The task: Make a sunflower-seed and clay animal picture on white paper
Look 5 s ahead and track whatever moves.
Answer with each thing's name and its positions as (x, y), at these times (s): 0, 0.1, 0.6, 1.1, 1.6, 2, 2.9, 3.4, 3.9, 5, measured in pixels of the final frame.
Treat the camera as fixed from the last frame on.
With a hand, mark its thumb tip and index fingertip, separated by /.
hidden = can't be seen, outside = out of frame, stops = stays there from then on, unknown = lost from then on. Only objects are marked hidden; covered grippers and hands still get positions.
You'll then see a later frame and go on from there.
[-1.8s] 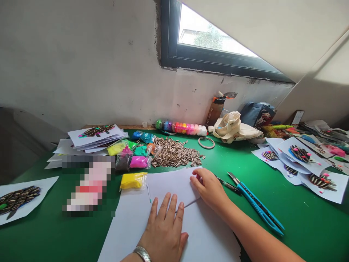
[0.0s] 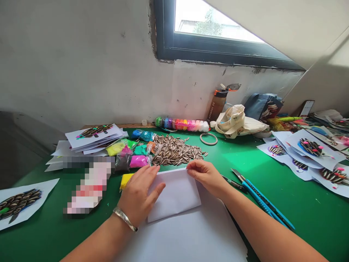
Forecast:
left hand: (162, 182)/(159, 168) (160, 179)/(157, 169) (159, 178)/(156, 178) (160, 179)/(158, 178) (160, 177)/(157, 179) (157, 182)/(160, 169) (188, 246)/(188, 204) (177, 261)/(181, 212) (179, 259)/(180, 212) (190, 242)/(192, 206)
right hand: (187, 171)/(187, 172) (187, 171)/(187, 172) (187, 169)/(189, 170) (187, 168)/(188, 171) (189, 166)/(190, 170) (188, 166)/(189, 171) (187, 173)/(188, 178) (192, 166)/(191, 171) (187, 195)/(185, 198) (220, 180)/(217, 177)

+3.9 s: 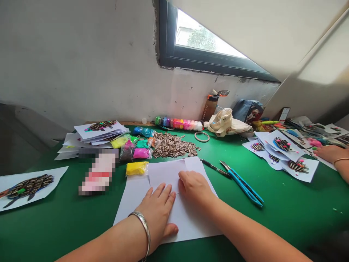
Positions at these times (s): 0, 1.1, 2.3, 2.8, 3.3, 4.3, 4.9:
blue utility knife: (243, 184) (243, 184) (211, 192) (210, 191) (206, 192) (196, 197) (187, 201)
left hand: (175, 227)/(176, 194) (185, 212)/(187, 187) unknown
right hand: (182, 180)/(181, 183) (209, 167)/(208, 166) (213, 192)/(206, 182) (210, 190)/(201, 182) (207, 192)/(197, 184) (188, 199)/(179, 188) (175, 202)/(164, 194)

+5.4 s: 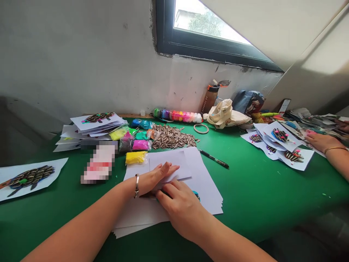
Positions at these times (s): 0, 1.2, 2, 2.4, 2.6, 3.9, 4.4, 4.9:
small white paper sheet: (170, 167) (168, 167) (165, 166) (163, 166) (164, 162) (164, 172) (166, 175) (169, 174)
blue utility knife: (180, 194) (237, 166) stops
left hand: (167, 166)/(178, 167) (175, 193)/(180, 174) (175, 189)/(181, 180) (174, 187)/(182, 183) (179, 192)/(185, 188) (185, 200)/(192, 190) (181, 197)/(184, 182) (190, 199)/(192, 182)
right hand: (166, 203)/(158, 200) (187, 152)/(184, 148) (176, 153)/(175, 158) (178, 149)/(173, 146) (179, 148)/(173, 146) (176, 152)/(182, 162) (183, 155)/(181, 157) (178, 151)/(172, 152)

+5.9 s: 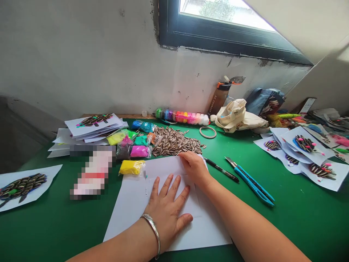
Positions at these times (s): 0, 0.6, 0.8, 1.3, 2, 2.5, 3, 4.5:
black pen: (221, 170) (221, 170) (221, 170) (221, 170) (221, 170) (221, 170) (221, 170) (214, 161)
left hand: (190, 215)/(189, 188) (192, 214)/(190, 189) (189, 205)/(188, 182) (189, 203)/(190, 184) (181, 206)/(178, 183) (165, 192)/(155, 170) (170, 193)/(165, 171) (167, 188)/(164, 171)
right hand: (183, 158)/(176, 157) (184, 157)/(177, 157) (182, 159)/(176, 158) (165, 182)/(160, 180) (166, 186)/(167, 165) unknown

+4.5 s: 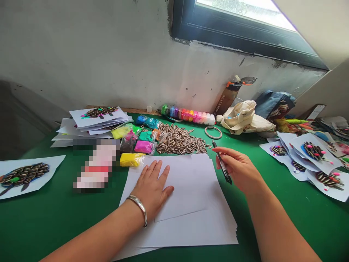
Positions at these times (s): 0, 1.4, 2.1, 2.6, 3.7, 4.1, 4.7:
small white paper sheet: (181, 186) (174, 180) (177, 181) stops
black pen: (221, 162) (191, 178) (197, 175) (196, 164) (193, 173) stops
left hand: (170, 186)/(168, 168) (172, 191)/(174, 180) (167, 190)/(165, 172) stops
right hand: (220, 155)/(211, 151) (189, 175)/(181, 173) (198, 173)/(192, 176) (186, 159)/(179, 164) (182, 173)/(182, 178) stops

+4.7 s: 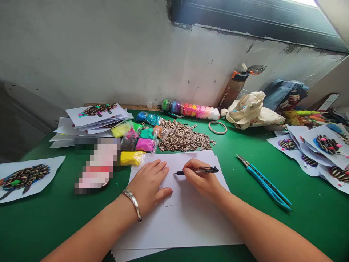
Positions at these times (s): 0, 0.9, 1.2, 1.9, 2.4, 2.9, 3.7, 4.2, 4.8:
black pen: (197, 171) (198, 172) (198, 172) (205, 169) (213, 166) (214, 169) (219, 172) (226, 172) (218, 179)
right hand: (187, 171)/(186, 176) (187, 172)/(186, 176) (187, 171)/(185, 175) (196, 166)/(195, 172) (202, 165)/(202, 172) (202, 165)/(202, 172) (208, 168)/(208, 173) (214, 169)/(214, 175) (204, 176)/(201, 179)

